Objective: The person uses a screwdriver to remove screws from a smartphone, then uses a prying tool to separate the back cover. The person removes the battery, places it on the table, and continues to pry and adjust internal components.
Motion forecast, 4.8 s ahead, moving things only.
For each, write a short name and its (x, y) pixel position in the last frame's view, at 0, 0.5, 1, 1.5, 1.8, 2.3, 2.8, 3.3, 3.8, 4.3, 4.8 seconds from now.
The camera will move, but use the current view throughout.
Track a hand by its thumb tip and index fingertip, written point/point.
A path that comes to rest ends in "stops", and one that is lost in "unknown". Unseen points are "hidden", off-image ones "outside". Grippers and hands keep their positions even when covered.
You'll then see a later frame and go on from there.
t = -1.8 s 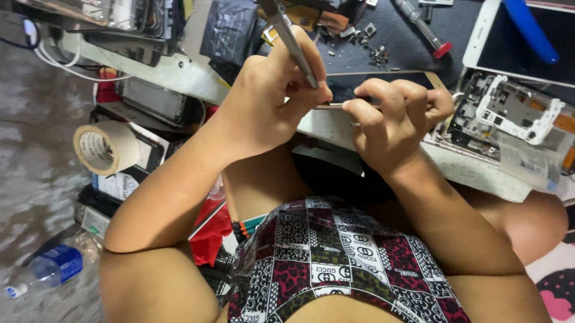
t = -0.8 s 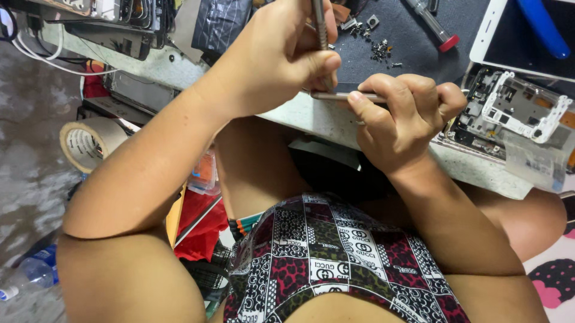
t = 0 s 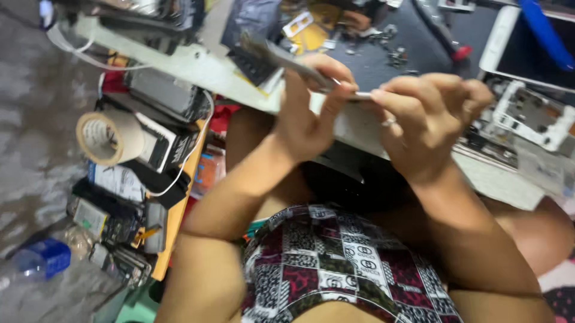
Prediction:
gold Mi smartphone: (386, 97) (376, 103) (398, 45) (367, 39) (374, 42) (377, 37) (391, 31) (396, 28) (388, 62) stops
metal precision knife: (292, 65) (286, 62) (255, 51) (227, 41) (241, 67) (272, 110) (305, 127) (293, 131) (281, 69) (341, 63) (342, 59)
left hand: (354, 81)/(335, 54) (340, 69)/(322, 59) (301, 18)/(293, 21) (283, 37)/(263, 28) (292, 57)/(274, 55) (314, 83)/(309, 71) (340, 93)/(336, 86) (337, 99)/(331, 91) (333, 55)/(323, 31) (387, 30)/(383, 19) (383, 31)/(385, 18)
right hand: (368, 91)/(377, 91) (360, 114)/(383, 110) (432, 71)/(484, 25) outside outside outside outside outside (472, 3)/outside (446, 6)/outside (440, 15)/(375, 4)

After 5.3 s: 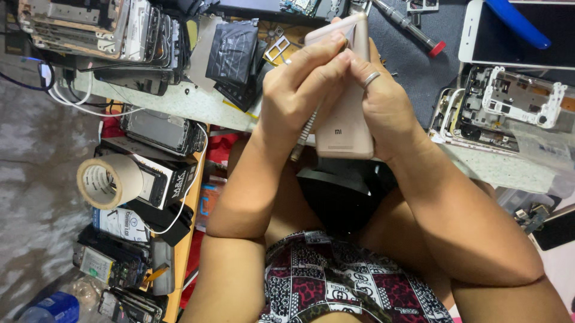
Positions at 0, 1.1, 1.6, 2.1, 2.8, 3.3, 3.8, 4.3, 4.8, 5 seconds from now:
gold Mi smartphone: (343, 94) (331, 97) (341, 98) (346, 84) (347, 79) (351, 77) (352, 73) (357, 60) (361, 61) (362, 61)
metal precision knife: (319, 106) (275, 74) (272, 95) (267, 105) (291, 113) (297, 105) (290, 89) (292, 86) (293, 108) (297, 107)
left hand: (339, 71)/(345, 51) (313, 51)/(304, 42) (307, 72)/(296, 68) (305, 76)/(295, 72) (323, 69)/(314, 70) (329, 61)/(321, 63) (332, 64)/(316, 58) (330, 64)/(323, 61) (338, 85)/(329, 83) (339, 86)/(331, 84)
right hand: (356, 59)/(336, 35) (346, 59)/(321, 50) (331, 65)/(334, 31) (312, 83)/(352, 26) (311, 83)/(355, 27) (318, 76)/(363, 25) (328, 68)/(371, 14) (385, 19)/(384, 5) (395, 14)/outside (394, 17)/outside

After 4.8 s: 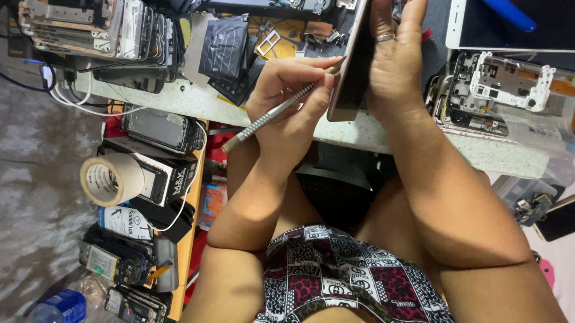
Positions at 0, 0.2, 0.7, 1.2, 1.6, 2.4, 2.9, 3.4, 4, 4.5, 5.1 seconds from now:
gold Mi smartphone: (354, 54) (355, 54) (352, 63) (351, 69) (346, 70) (321, 74) (325, 66) (335, 69) (360, 65) (365, 68) (367, 61)
metal precision knife: (283, 105) (287, 104) (297, 101) (289, 120) (276, 135) (267, 119) (265, 108) (265, 109) (288, 118) (283, 128) (288, 129)
left hand: (328, 79)/(318, 79) (329, 81)/(321, 79) (338, 74)/(326, 68) (323, 88)/(318, 68) (314, 98)/(313, 93) (299, 99)/(297, 110) (296, 86)/(290, 105) (291, 81)/(297, 93) (316, 89)/(325, 104) (319, 91)/(324, 104) (336, 105)/(327, 112)
right hand: (386, 4)/outside (385, 8)/outside (381, 14)/outside (327, 45)/(373, 7) (333, 59)/(377, 18) (374, 209)/(364, 186) (386, 225)/(384, 216) (392, 168)/(396, 156) (375, 117)/(417, 59) (366, 128)/(404, 66) (369, 119)/(394, 64)

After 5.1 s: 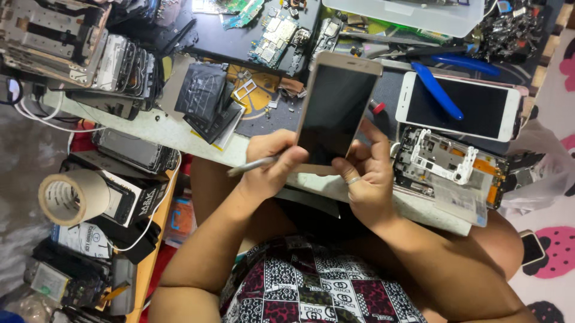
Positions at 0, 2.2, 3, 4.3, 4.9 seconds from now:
metal precision knife: (261, 163) hidden (364, 169) (363, 166) (363, 146)
phone chassis with Vivo battery and grey foil: (61, 284) (61, 284) (61, 284) (5, 283) (321, 131)
left hand: (305, 149)/(298, 151) (336, 49)/(348, 40) (13, 262)/(1, 271) (36, 273)/outside (307, 178)/(293, 142)
right hand: (334, 162)/(358, 118) (326, 168)/(326, 144) (357, 162)/(356, 177) (361, 160)/(357, 169) (352, 151)/(348, 132)

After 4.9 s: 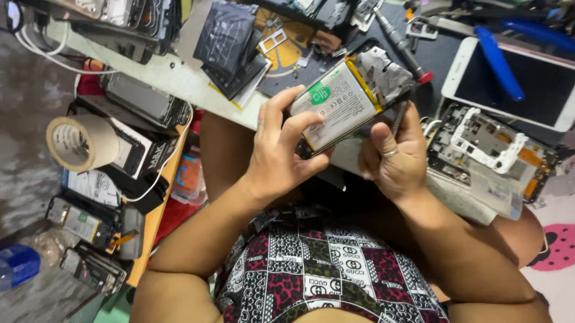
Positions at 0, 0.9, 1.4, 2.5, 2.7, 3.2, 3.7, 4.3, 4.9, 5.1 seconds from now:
phone chassis with Vivo battery and grey foil: (350, 99) (353, 96) (309, 73) (344, 102) (346, 105) (350, 103) (275, 80) (262, 76) (349, 110) (347, 113)
black phone chassis with Tecno battery: hidden hidden (347, 101) (365, 117) (357, 128) (368, 123) (294, 79) (289, 76) (375, 59) (376, 58)
phone chassis with Realme battery: hidden hidden hidden hidden (341, 155) (346, 132) (352, 108) (354, 107) hidden hidden
left hand: (327, 151)/(318, 110) (340, 149)/(306, 86) (287, 115)/(292, 85) (317, 145)/(308, 103) (321, 146)/(319, 108) (328, 157)/(318, 115) (266, 123)/(270, 97) (266, 124)/(269, 96) (333, 162)/(324, 128) (329, 165)/(317, 127)
right hand: (385, 126)/(381, 103) (385, 106)/(385, 96) (379, 111)/(385, 94) (391, 107)/(389, 102) (383, 108)/(387, 92) (393, 104)/(392, 94) (380, 109)/(389, 96) (380, 110)/(400, 80) (378, 121)/(415, 82) (381, 118)/(416, 84)

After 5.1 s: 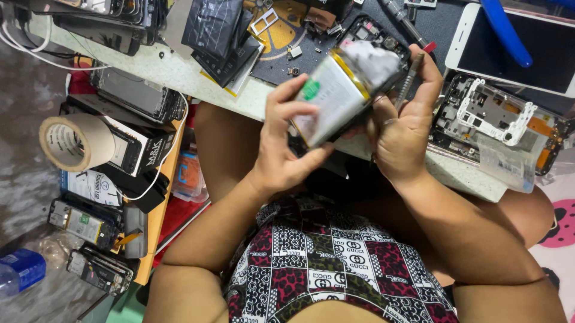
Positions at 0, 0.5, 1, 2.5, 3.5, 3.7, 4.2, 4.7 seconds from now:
metal precision knife: (401, 99) (394, 100) (378, 152) (376, 148) (373, 140) (377, 139) (373, 140) (371, 144)
phone chassis with Vivo battery and grey foil: (341, 92) (307, 82) (307, 86) (306, 76) hidden hidden hidden hidden
black phone chassis with Tecno battery: (370, 31) (350, 86) (358, 86) (357, 111) (345, 104) (346, 110) stops
left hand: (327, 147)/(311, 108) (311, 139)/(282, 97) (314, 141)/(282, 97) (308, 126)/(288, 89) outside outside outside (294, 70)/(293, 72)
right hand: (378, 96)/(413, 56) (377, 95)/(399, 66) (379, 85)/(377, 71) (410, 107)/(385, 82) (388, 99)/(376, 84) (387, 101)/(376, 83) (383, 101)/(362, 90) (384, 102)/(368, 93)

